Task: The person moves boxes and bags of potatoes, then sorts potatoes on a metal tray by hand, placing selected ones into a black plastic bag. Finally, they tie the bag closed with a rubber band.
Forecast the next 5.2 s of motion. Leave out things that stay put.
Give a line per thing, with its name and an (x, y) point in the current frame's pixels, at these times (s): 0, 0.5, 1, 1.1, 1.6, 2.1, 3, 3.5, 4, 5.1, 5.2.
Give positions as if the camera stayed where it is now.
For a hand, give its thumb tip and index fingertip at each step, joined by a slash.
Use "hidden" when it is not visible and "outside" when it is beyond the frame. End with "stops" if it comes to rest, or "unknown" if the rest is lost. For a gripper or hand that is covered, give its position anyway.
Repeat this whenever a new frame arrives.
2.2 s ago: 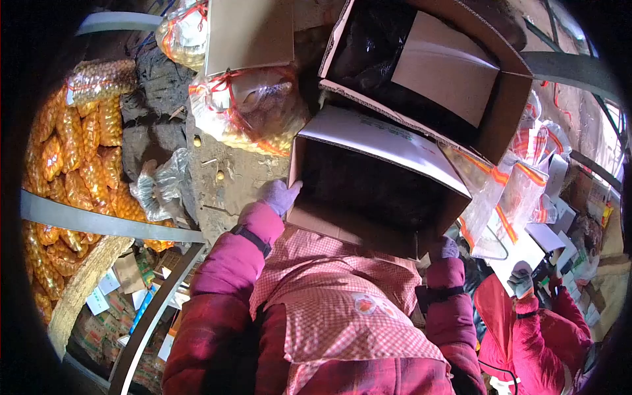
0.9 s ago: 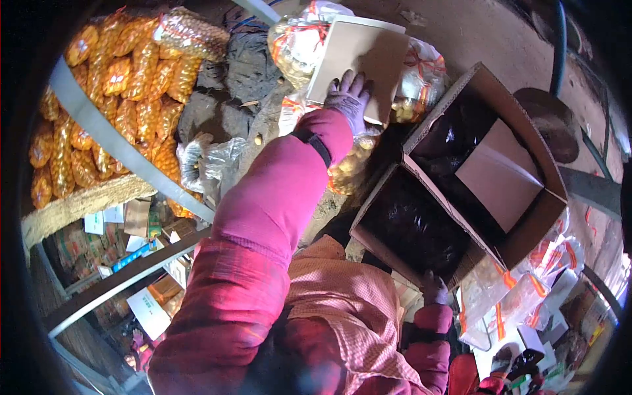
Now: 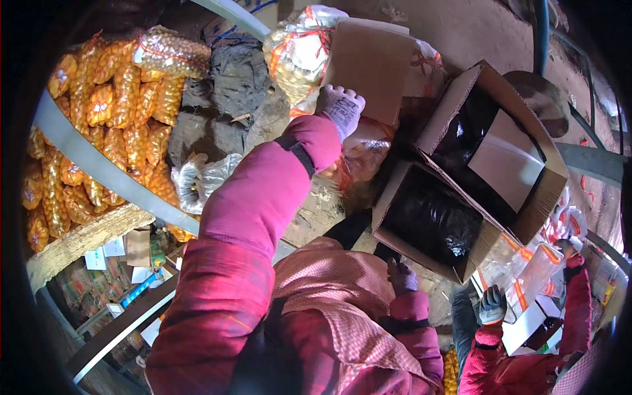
cardboard sheet: (367, 71) (364, 72) (364, 72) (364, 72) (368, 54) (345, 66) (420, 249) (448, 232) (439, 220) hidden hidden
left hand: (355, 108)/(353, 104) (346, 143)/(332, 112) (337, 146)/(328, 115) (311, 149)/(306, 122) (222, 204)/(223, 202) (225, 192)/(226, 191) (287, 199)/(286, 194) (278, 216)/(276, 211) (262, 228)/(263, 224) (212, 279)/(217, 279) (217, 279)/(221, 279)
right hand: (392, 261)/(390, 270) (391, 255)/(394, 263) (370, 171)/(393, 161) (345, 128)/(375, 112) (325, 87)/(345, 87) (303, 100)/(326, 109) (405, 272)/(406, 267) (415, 240)/(430, 241) (400, 242)/(396, 229) (271, 204)/(275, 203) (281, 184)/(285, 184)

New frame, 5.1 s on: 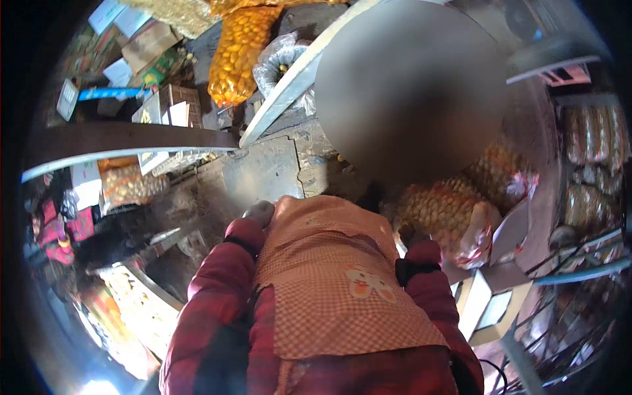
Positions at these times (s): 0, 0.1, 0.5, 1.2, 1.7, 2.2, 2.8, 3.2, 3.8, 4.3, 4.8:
small yellow potato: (341, 157) (341, 157) (341, 157) (341, 157) (345, 151) (372, 120) (399, 126) (438, 136) (292, 182) (166, 236) (147, 249)
yellow potato: (369, 122) (369, 122) (369, 122) (369, 122) (369, 122) (370, 137) (373, 164) (451, 135) (222, 155) (187, 238) (163, 243)
left hand: (271, 206)/(267, 206) (276, 211)/(273, 210) (303, 195)/(297, 198) (314, 153)/(317, 141) (321, 142)/(322, 133) (325, 130)/(325, 123) (333, 151)/(331, 145) (369, 167)/(366, 166) (174, 196)/(202, 168) (157, 242)/(154, 222) (156, 238)/(149, 237)
right hand: (415, 225)/(411, 223) (421, 212)/(417, 212) (419, 191)/(416, 191) (343, 166)/(346, 163) (343, 150)/(347, 145) (369, 114)/(379, 113) (381, 157)/(377, 160) (468, 135)/(445, 128) (211, 172)/(201, 156) (190, 181)/(192, 181) (146, 234)/(161, 246)

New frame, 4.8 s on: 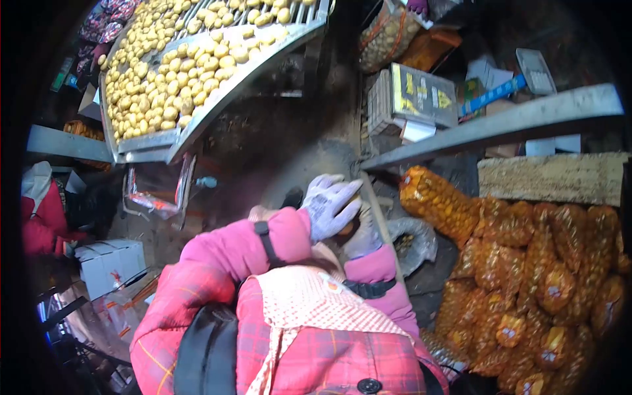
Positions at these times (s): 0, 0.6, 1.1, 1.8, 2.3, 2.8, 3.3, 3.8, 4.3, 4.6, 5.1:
small yellow potato: (351, 176) (341, 100) (344, 44) (292, 9) hidden hidden hidden hidden hidden hidden hidden
yellow potato: (341, 186) (343, 119) (346, 63) (287, 22) hidden hidden hidden hidden hidden hidden hidden
large rubber band: hidden hidden outside outside (236, 5) outside outside outside (429, 22) (437, 45) (450, 78)
left hand: (355, 204)/(359, 181) (286, 66)/(289, 54) (263, 51)/(252, 42) (259, 49)/(249, 38) (260, 53)/(248, 43) (252, 43)/(245, 34) outside outside (377, 1)/(379, 5) (403, 14)/(404, 19) (425, 52)/(423, 57)
right hand: (368, 199)/(341, 189) (347, 87)/(334, 91) (351, 33)/(335, 40) (291, 18)/(287, 5) outside unknown

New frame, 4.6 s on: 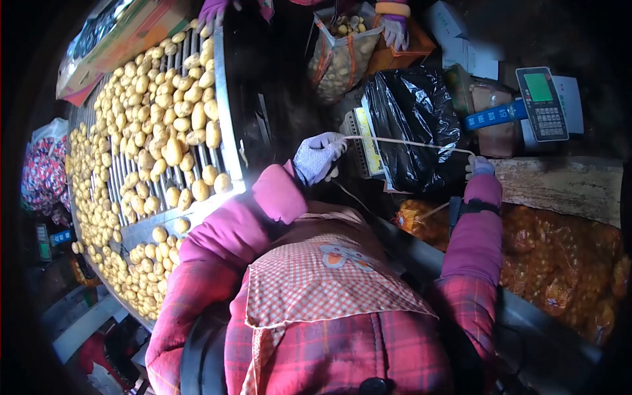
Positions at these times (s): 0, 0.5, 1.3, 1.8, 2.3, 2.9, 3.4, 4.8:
large rubber band: (405, 144) (427, 145) (440, 100) (427, 79) (409, 140) (396, 170) (393, 164) (376, 158)
box lined with black plastic bag: (413, 128) (413, 128) (413, 128) (413, 128) (413, 128) (413, 128) (413, 128) (412, 112)
left hand: (343, 145)/(347, 144) (391, 124)/(389, 129) (390, 63)/(393, 66) (383, 40)/(384, 48) (365, 106)/(364, 110) (355, 135)/(353, 136) (390, 126)/(395, 117) (370, 144)/(364, 137)
right hand: (468, 157)/(467, 159) (458, 156)/(466, 157) (502, 136)/(501, 131) (474, 92)/(473, 96) (454, 143)/(453, 145) (430, 189)/(425, 186) (422, 197)/(418, 194) (427, 181)/(420, 178)

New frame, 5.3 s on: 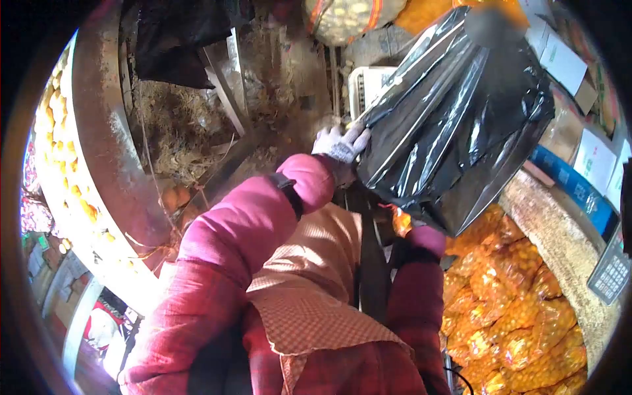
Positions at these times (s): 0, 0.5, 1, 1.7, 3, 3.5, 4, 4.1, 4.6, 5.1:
large rubber band: (415, 128) (440, 115) (393, 139) (383, 172) hidden hidden hidden hidden hidden hidden
box lined with black plastic bag: (456, 118) (466, 132) outside (164, 383) stops
handful of potatoes: hidden hidden (118, 266) (118, 266) (139, 293) (344, 311) hidden hidden hidden hidden
left hand: (352, 162)/(366, 134) (308, 146)/(313, 135) (193, 316)/(195, 296) (154, 310)/(143, 302) (153, 312)/(143, 308) (152, 308)/(143, 303) (149, 313)/(140, 308) (149, 313)/(141, 309) (149, 301)/(138, 292) (129, 297)/(120, 286)
right hand: (438, 191)/(431, 185) (463, 208)/(456, 203) (445, 213)/(465, 202) (393, 208)/(407, 194) (119, 307)/(122, 279) (336, 318)/(291, 295) (232, 245)/(226, 234) (164, 307)/(167, 296) (155, 323)/(158, 315) (133, 308)/(142, 306)

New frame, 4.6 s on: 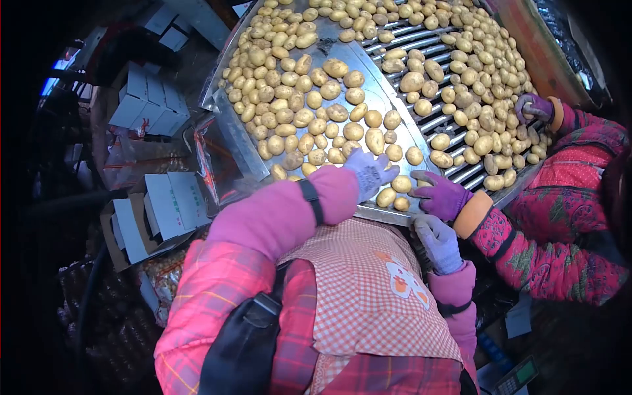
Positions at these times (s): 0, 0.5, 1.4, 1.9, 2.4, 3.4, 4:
handful of potatoes: hidden (417, 213) (425, 190) (433, 196) (460, 244) hidden hidden
left hand: (380, 185)/(390, 169) (388, 154)/(390, 135) (366, 81)/(364, 66) (403, 123)/(405, 105) (459, 218)/(465, 204) (321, 165)/(316, 152) (361, 181)/(367, 139)
right hand: (419, 224)/(415, 221) (426, 190)/(411, 194) (439, 174)/(419, 163) (444, 179)/(427, 170) (481, 244)/(452, 234) (483, 291)/(478, 296) (445, 225)/(433, 231)

